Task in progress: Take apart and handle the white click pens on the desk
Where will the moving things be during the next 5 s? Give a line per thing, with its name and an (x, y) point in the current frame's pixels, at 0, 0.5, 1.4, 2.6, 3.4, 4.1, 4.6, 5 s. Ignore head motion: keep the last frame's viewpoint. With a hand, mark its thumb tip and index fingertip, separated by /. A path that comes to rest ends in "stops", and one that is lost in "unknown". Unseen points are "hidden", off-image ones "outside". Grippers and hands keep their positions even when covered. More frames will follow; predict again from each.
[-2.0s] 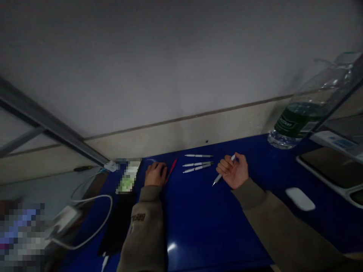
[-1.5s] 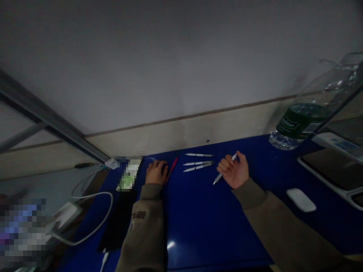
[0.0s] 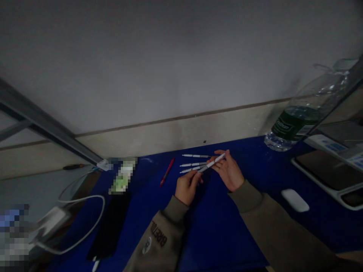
white click pen: (211, 164) (188, 168) (178, 165) (164, 171) stops
white click pen: (191, 170) (191, 170) (191, 170) (201, 167) (199, 166) (201, 160) (196, 157) (197, 151)
white click pen: (193, 165) (193, 165) (193, 165) (193, 165) (198, 163) (200, 157) (196, 154) (195, 151)
left hand: (200, 174)/(204, 175) (186, 165)/(189, 164) (176, 170)/(176, 172) (190, 171)/(191, 162) (190, 169)/(191, 157) (195, 162)/(194, 152) (197, 160)/(195, 150) (196, 156)/(194, 149)
right hand: (228, 150)/(218, 154) (199, 177)/(198, 178) (206, 167)/(207, 175) (205, 170)/(201, 158) (209, 165)/(201, 160) (210, 161)/(205, 157) (202, 158)/(201, 156) (199, 157)/(199, 155)

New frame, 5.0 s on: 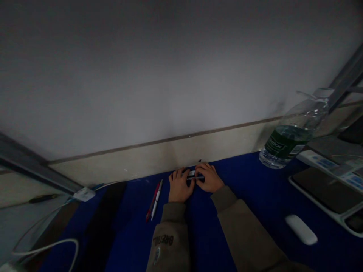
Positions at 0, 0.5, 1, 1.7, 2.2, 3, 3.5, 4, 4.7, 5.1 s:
white click pen: (195, 178) (195, 172) (196, 170) (195, 171) (193, 172) stops
white click pen: (192, 174) hidden hidden (182, 177) hidden hidden hidden hidden hidden hidden
white click pen: (192, 172) hidden hidden (185, 166) stops
left hand: (193, 178)/(191, 170) (194, 176)/(195, 169) (194, 174)/(195, 169) (196, 176)/(196, 172) (195, 176)/(193, 172) (193, 174)/(193, 174) (195, 176)/(194, 173) (197, 176)/(195, 174) (195, 175)/(194, 173) (198, 177)/(194, 178)
right hand: (197, 180)/(196, 177) (197, 174)/(196, 175) (197, 167)/(199, 171) (198, 167)/(200, 174) (196, 170)/(196, 170) (196, 171)/(195, 168) (197, 170)/(195, 168) (198, 167)/(195, 168) (197, 170)/(195, 168) (199, 166)/(197, 166)

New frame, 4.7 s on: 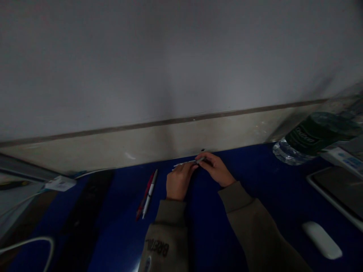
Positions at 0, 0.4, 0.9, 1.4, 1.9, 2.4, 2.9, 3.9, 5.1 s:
white click pen: (195, 164) (194, 166) (193, 167) (191, 168) (189, 168) (188, 168) (190, 169) (188, 169) (192, 168)
left hand: (196, 168)/(194, 165) (200, 170)/(194, 170) (200, 170)/(194, 167) (198, 169)/(194, 170) (194, 167)/(193, 165) (193, 166)/(192, 164) (195, 168)/(195, 163) (198, 169)/(198, 169) (187, 162)/(187, 164)
right hand: (199, 162)/(196, 159) (202, 158)/(199, 157) (201, 159)/(198, 158) (205, 156)/(203, 154) (222, 149)/(221, 151) (217, 150)/(218, 156) (218, 153)/(208, 150) (194, 163)/(201, 173) (202, 155)/(207, 166)

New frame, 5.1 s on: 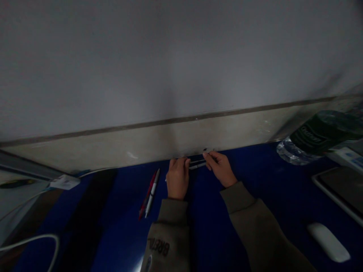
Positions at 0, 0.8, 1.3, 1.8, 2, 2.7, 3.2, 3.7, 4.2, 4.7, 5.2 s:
left hand: (189, 161)/(189, 163) (189, 161)/(189, 161) (192, 162)/(191, 162) (193, 162)/(192, 163) (194, 163)/(192, 162) (186, 162)/(187, 156) (182, 160)/(184, 163) (182, 160)/(181, 153) (194, 165)/(193, 163) (195, 165)/(193, 163) (198, 167)/(197, 163)
right hand: (205, 154)/(209, 166) (205, 154)/(211, 166) (205, 154)/(210, 165) (207, 152)/(212, 164) (207, 153)/(210, 161) (209, 151)/(212, 160) (209, 152)/(212, 161) (210, 151)/(213, 160) (210, 151)/(213, 159) (213, 151)/(217, 158) (211, 152)/(214, 160)

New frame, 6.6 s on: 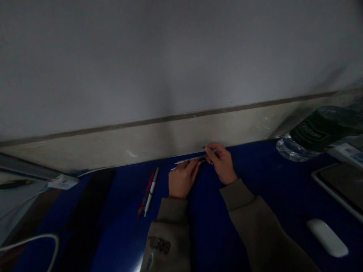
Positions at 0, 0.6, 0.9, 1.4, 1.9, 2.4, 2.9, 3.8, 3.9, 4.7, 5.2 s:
right hand: (207, 150)/(206, 149) (200, 156)/(192, 155) (199, 157)/(192, 151) (198, 159)/(194, 147) (202, 153)/(204, 159) (201, 154)/(205, 160) (200, 156)/(205, 161) (199, 157)/(204, 161) (199, 158)/(201, 158) (199, 157)/(202, 161) (200, 156)/(197, 159)

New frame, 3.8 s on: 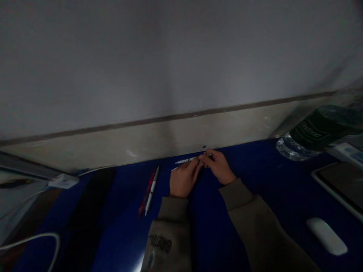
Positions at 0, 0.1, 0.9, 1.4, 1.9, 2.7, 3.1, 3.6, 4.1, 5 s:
white click pen: (201, 159) (201, 159) (200, 160) (199, 157) (201, 156) (212, 145) (194, 163) (212, 150) (218, 150) (231, 159)
left hand: (203, 166)/(200, 160) (199, 164)/(198, 163) (202, 166)/(199, 159) (197, 164)/(195, 163) (198, 163)/(196, 159) (192, 162)/(193, 159) (187, 160)/(186, 156) (197, 164)/(195, 165) (201, 166)/(201, 164) (197, 163)/(193, 165)
right hand: (199, 156)/(204, 161) (199, 157)/(201, 157) (199, 156)/(202, 160) (200, 155)/(198, 158) (205, 150)/(202, 153) (215, 144)/(206, 148) (197, 164)/(197, 165) (221, 142)/(214, 146) (233, 138)/(222, 147) (247, 144)/(241, 159)

